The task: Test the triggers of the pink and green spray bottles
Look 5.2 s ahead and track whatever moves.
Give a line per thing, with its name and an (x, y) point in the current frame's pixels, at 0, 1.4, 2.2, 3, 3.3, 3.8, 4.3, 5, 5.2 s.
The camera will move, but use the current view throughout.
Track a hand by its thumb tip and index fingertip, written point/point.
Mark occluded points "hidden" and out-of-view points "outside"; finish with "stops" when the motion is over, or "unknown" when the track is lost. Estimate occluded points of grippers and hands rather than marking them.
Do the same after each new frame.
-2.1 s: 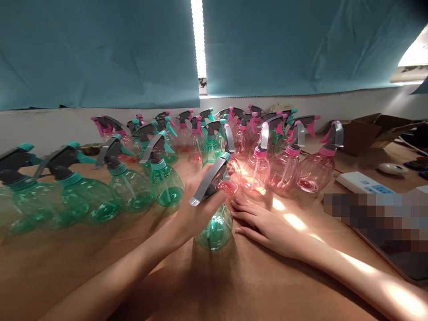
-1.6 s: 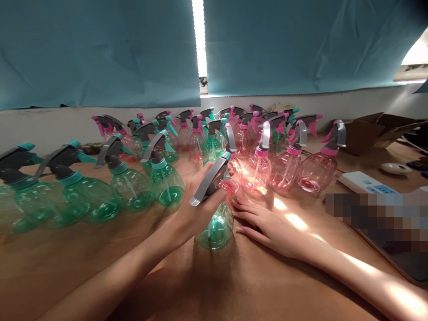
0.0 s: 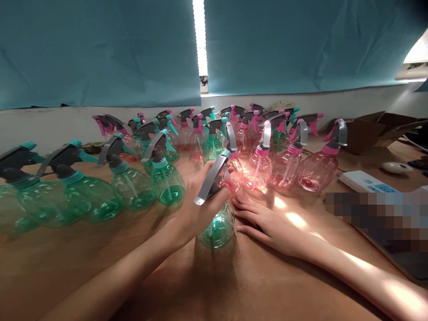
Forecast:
left hand: (224, 187)/(226, 182) (226, 189)/(229, 179) (224, 192)/(221, 188) (226, 190)/(229, 171) (227, 190)/(230, 171) (226, 191)/(230, 173) (226, 190)/(230, 172) (226, 191)/(230, 171) (226, 191)/(230, 176)

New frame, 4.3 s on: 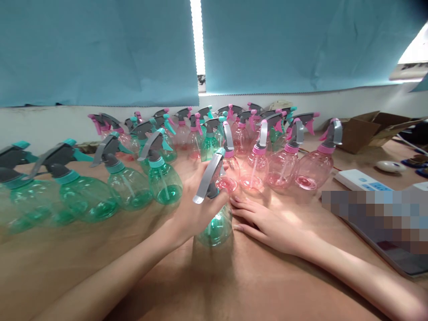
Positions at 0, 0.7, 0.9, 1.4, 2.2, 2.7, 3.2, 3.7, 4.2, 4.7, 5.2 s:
left hand: (223, 189)/(226, 171) (223, 190)/(226, 170) (222, 190)/(227, 176) (223, 191)/(222, 186) (225, 189)/(226, 170) (224, 187)/(228, 168) (224, 188)/(229, 171) (224, 188)/(229, 169) (222, 190)/(228, 178) (223, 191)/(219, 187) (222, 190)/(225, 186)

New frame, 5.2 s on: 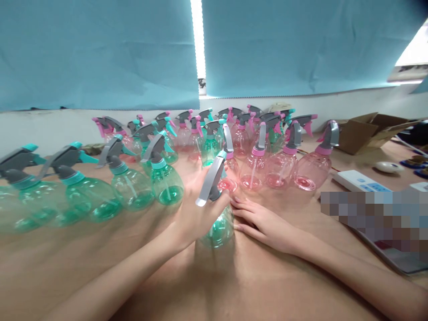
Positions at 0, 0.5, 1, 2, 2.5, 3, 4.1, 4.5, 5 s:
green spray bottle with grey trigger head: (215, 213) (214, 213) (208, 201) (197, 174) (194, 173) (195, 167) stops
pink spray bottle with grey trigger head: (230, 165) (230, 165) (230, 165) (230, 165) (230, 165) (226, 167) (226, 220) (221, 219) (222, 217)
left hand: (222, 191)/(225, 186) (220, 193)/(228, 177) (226, 180)/(214, 165) (165, 200)/(167, 191) (180, 201)/(181, 193) (205, 200)/(205, 194) (235, 192)/(238, 179) (225, 193)/(230, 189) (228, 193)/(230, 192)
right hand: (234, 228)/(227, 220) (234, 229)/(226, 219) (203, 228)/(208, 196) (191, 184)/(200, 164) (203, 184)/(209, 170) (216, 172)/(226, 154) (217, 253)/(226, 195) (243, 227)/(237, 206) (241, 233)/(232, 205)

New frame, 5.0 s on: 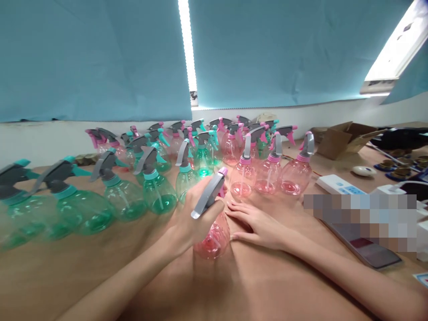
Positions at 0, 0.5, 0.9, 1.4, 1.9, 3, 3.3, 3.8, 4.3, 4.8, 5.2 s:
left hand: (216, 202)/(218, 201) (217, 202)/(222, 197) (220, 201)/(223, 195) (219, 201)/(224, 198) (220, 200)/(222, 198) (223, 206)/(228, 189) (224, 211)/(231, 185) (222, 205)/(226, 193) (225, 203)/(228, 184) (226, 201)/(227, 181) (225, 202)/(224, 190)
right hand: (232, 240)/(224, 212) (234, 236)/(226, 216) (238, 231)/(230, 214) stops

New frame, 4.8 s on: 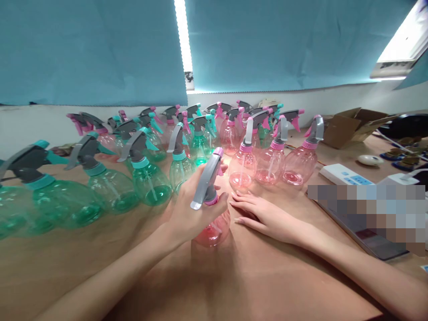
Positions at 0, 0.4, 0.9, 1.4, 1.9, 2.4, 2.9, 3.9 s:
left hand: (223, 192)/(225, 170) (222, 193)/(221, 180) (221, 193)/(220, 181) (221, 193)/(220, 171) (219, 196)/(221, 180) (221, 197)/(219, 187) (224, 194)/(224, 174) (221, 192)/(224, 175)

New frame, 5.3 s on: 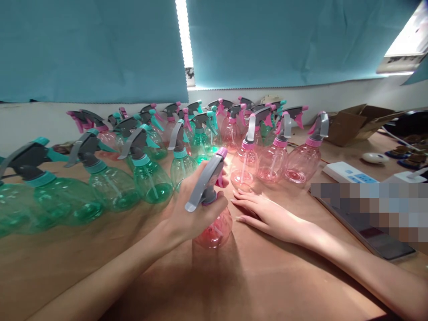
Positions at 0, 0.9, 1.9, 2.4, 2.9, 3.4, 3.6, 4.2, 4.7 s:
pink spray bottle with grey trigger head: (211, 212) (213, 212) (213, 213) (213, 212) (223, 200) (216, 173) (215, 167) (213, 164) (216, 163)
left hand: (223, 194)/(226, 181) (225, 191)/(227, 175) (224, 192)/(228, 177) (224, 190)/(226, 179) (247, 179)/(234, 158) (198, 193)/(191, 173) (189, 210)/(190, 199) (206, 214)/(209, 208) (236, 202)/(237, 197)
right hand: (238, 221)/(230, 206) (238, 220)/(228, 203) (238, 220)/(228, 201) (238, 222)/(228, 204) (218, 224)/(219, 183) unknown

